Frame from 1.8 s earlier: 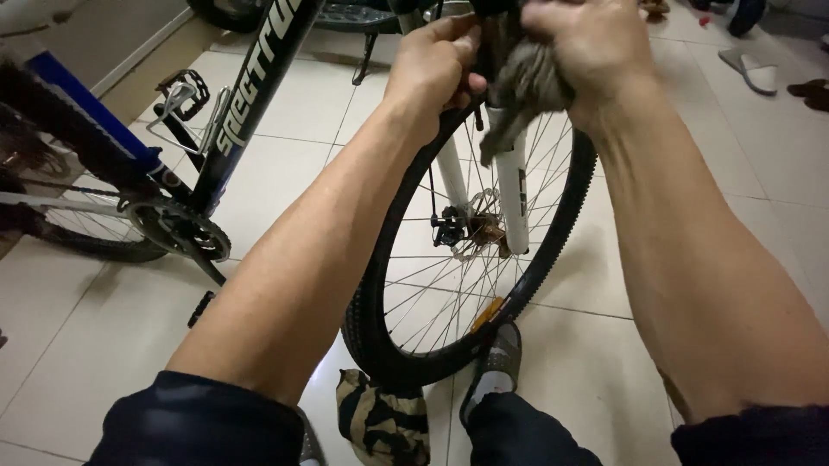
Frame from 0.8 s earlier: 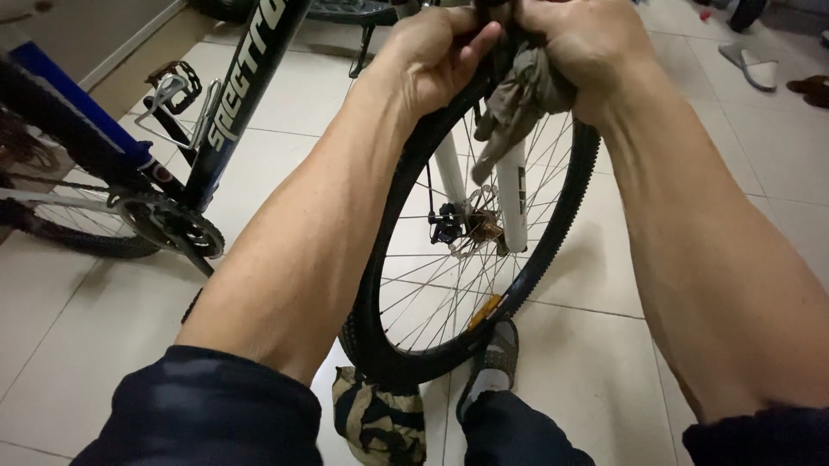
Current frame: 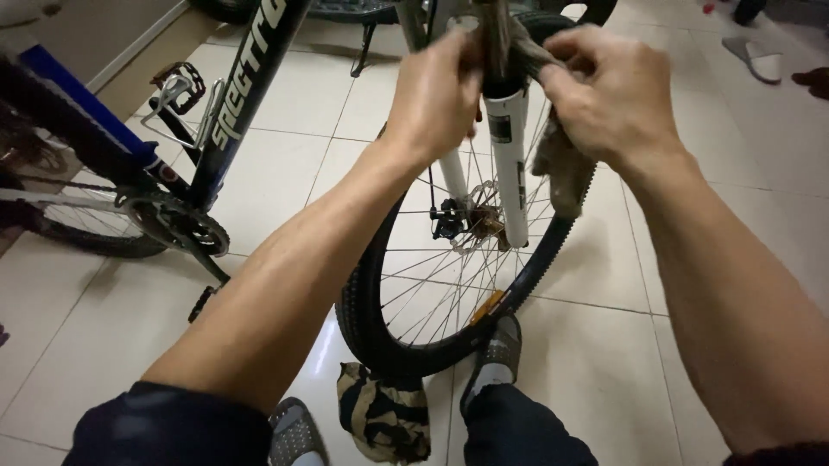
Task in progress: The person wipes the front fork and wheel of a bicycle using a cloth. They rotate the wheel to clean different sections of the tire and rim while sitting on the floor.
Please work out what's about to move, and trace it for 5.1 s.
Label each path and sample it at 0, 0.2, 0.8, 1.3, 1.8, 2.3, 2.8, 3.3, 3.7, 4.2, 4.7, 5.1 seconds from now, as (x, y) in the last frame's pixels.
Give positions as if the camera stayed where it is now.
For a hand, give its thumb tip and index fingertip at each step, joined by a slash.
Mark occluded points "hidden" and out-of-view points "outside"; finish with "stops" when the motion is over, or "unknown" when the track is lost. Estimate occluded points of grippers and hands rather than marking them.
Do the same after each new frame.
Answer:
grey-brown cloth: (560, 149) (530, 155) (525, 137) (533, 147) (518, 151) (524, 130) (511, 135) (542, 178) (521, 178) (543, 179) (591, 241) (542, 169)
left hand: (479, 67)/(484, 62) (454, 99)/(459, 94) (463, 114)/(468, 116) (460, 117)/(465, 126) (463, 132)/(467, 133) (460, 119)/(463, 124) (427, 93)/(435, 105) (469, 83)/(481, 103) (475, 78)/(483, 98) (457, 97)/(469, 89) (533, 198)/(521, 189) (540, 107)/(544, 97)
right hand: (556, 72)/(548, 53) (532, 57)/(520, 48) (540, 64)/(532, 58) (548, 77)/(539, 74) (537, 73)/(534, 71) (547, 50)/(534, 54) (526, 49)/(516, 43) (546, 111)/(542, 100) (536, 115)/(531, 110) (548, 130)/(540, 133) (599, 211)/(578, 204) (530, 151)/(553, 55)

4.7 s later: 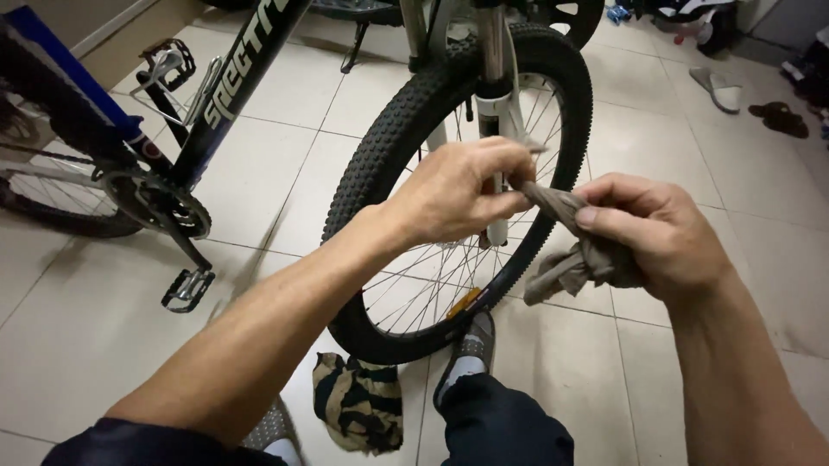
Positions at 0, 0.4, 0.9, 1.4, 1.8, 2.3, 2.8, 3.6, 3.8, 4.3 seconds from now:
grey-brown cloth: (580, 243) (538, 173) (554, 85) (525, 121) (492, 125) (512, 122) (508, 130) (503, 138) (498, 140) (475, 164)
left hand: (528, 200)/(517, 191) (540, 114)/(545, 105) (520, 24)/(532, 43) (460, 86)/(465, 85) (439, 46)/(440, 56) (502, 90)/(486, 87) (498, 107)/(467, 107) (491, 103)/(466, 103) (493, 99)/(462, 90) (469, 116)/(459, 129)
right hand: (588, 215)/(569, 208) (527, 155)/(554, 67) (551, 77)/(538, 40) (534, 108)/(532, 84) (503, 91)/(518, 86) (519, 81)/(520, 83) (504, 83)/(514, 83) (500, 94)/(508, 89) (494, 91)/(503, 91) (492, 173)/(502, 166)

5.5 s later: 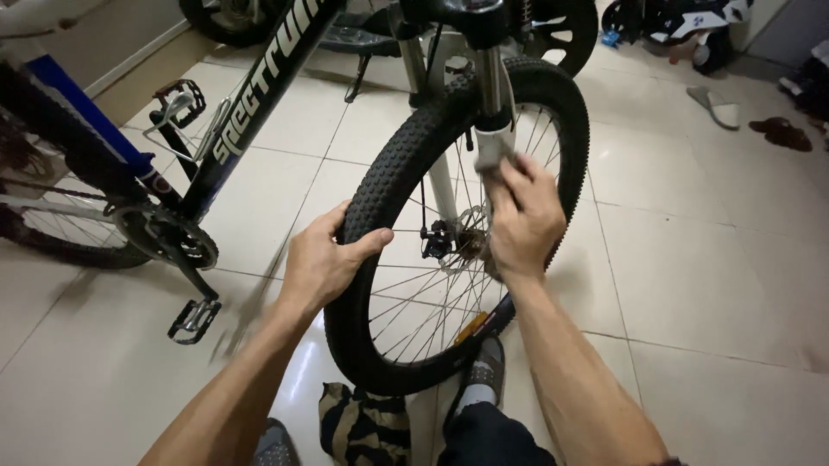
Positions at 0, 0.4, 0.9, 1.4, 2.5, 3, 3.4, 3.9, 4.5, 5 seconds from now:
grey-brown cloth: (492, 158) (492, 178) (499, 161) (496, 137) (493, 181) (486, 202) (495, 239) (512, 147) (522, 143) (521, 87)
right hand: (489, 170)/(495, 157) (481, 190)/(480, 172) (470, 163)/(522, 133) (460, 124)/(518, 92) (475, 189)/(509, 153) (482, 200)/(479, 180) (531, 263)/(521, 248) (513, 164)/(522, 129) (525, 138)/(521, 119) (519, 87)/(516, 73)

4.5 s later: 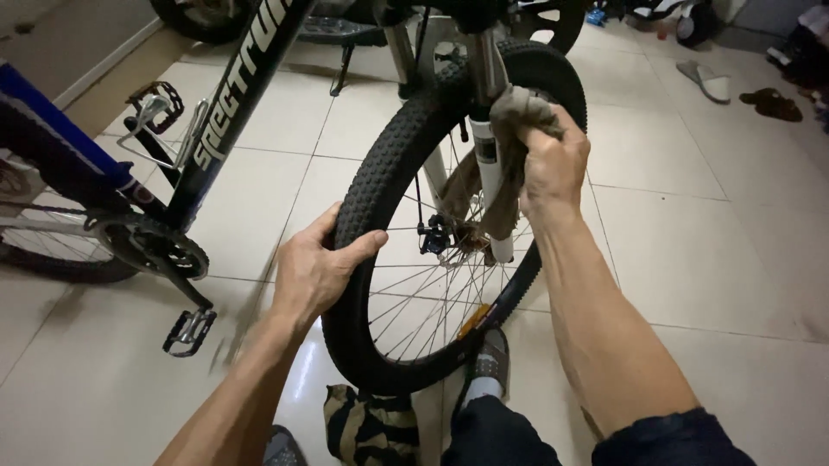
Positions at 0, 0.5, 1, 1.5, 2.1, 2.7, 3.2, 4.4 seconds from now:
grey-brown cloth: (516, 129) (512, 70) (509, 75) (509, 97) (512, 163) (478, 205) (482, 226) (471, 141)
right hand: (518, 124)/(514, 105) (509, 70)/(506, 56) (514, 75)/(513, 48) (501, 94)/(505, 80) (504, 168)/(504, 138) (469, 184)/(498, 153) (488, 218)/(492, 209) (457, 125)/(486, 84)

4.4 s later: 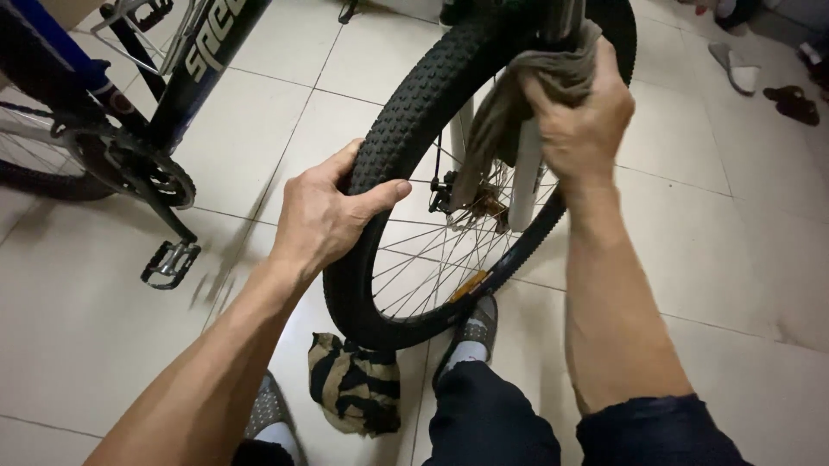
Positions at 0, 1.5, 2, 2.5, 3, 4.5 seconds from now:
grey-brown cloth: (531, 91) (496, 210) (509, 208) (586, 217) (525, 222) (519, 158)
left hand: (400, 191)/(380, 148) (404, 188)/(382, 152) (406, 188)/(381, 151) (471, 219)/(461, 194) (453, 297)/(456, 277) (478, 258)/(470, 223)
right hand: (517, 69)/(564, 21) (506, 220)/(519, 194) (555, 233)/(545, 215) (602, 228)/(604, 206) (524, 229)/(535, 205) (519, 177)/(552, 133)

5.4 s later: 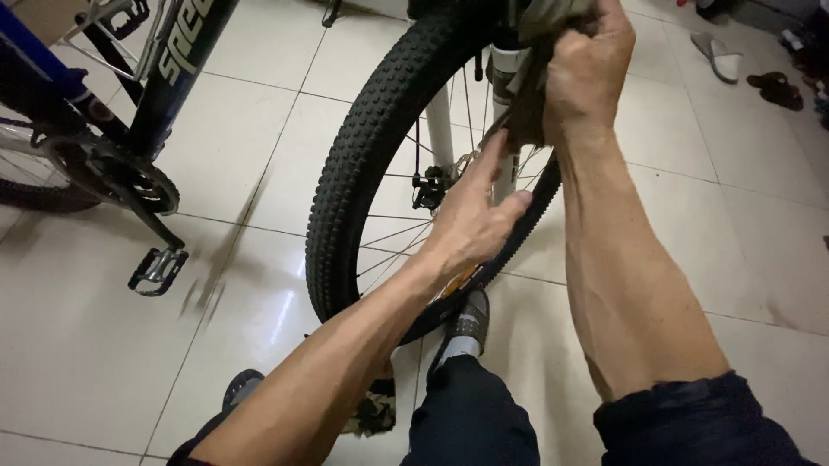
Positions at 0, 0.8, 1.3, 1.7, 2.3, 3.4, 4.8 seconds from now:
grey-brown cloth: (538, 58) (534, 67) (509, 189) (514, 142) (514, 166) (496, 171) (496, 193)
left hand: (524, 201)/(503, 129) (531, 198)/(494, 143) (474, 246)/(467, 241) (433, 257)/(432, 253) (426, 281)/(419, 269) (414, 282)/(408, 283) (402, 285)/(401, 277)
right hand: (567, 40)/(549, 2) (574, 22)/outside (527, 195)/(527, 155) (517, 142)/(542, 85) (503, 169)/(527, 127) (505, 152)/(511, 113) (483, 191)/(523, 162)

